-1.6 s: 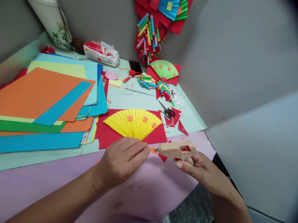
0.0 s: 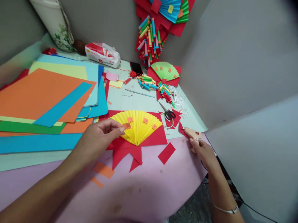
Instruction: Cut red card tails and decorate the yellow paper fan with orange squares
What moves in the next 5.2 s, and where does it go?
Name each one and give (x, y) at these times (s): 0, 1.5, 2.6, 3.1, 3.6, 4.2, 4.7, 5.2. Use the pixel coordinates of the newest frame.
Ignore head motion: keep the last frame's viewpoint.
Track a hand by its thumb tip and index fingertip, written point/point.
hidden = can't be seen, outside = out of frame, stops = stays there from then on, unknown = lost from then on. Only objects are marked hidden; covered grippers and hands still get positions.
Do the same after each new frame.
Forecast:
beige hot glue gun: (194, 134) (186, 136) stops
small orange paper square: (127, 126) (117, 129) (120, 126) (115, 131) (115, 131) (114, 134) (114, 131) hidden
left hand: (127, 129)/(122, 132) (117, 129)/(114, 136) (116, 136)/(112, 141) (112, 137)/(109, 139) (112, 136)/(112, 138) (111, 136)/(115, 134) (107, 132)/(109, 131) (103, 129)/(105, 127)
right hand: (191, 139)/(192, 146) (120, 123)/(122, 129) (121, 120)/(124, 126) (117, 124)/(118, 130) (117, 125)/(118, 131) (117, 126)/(116, 132) (121, 125)/(118, 127) (117, 129)/(115, 131)

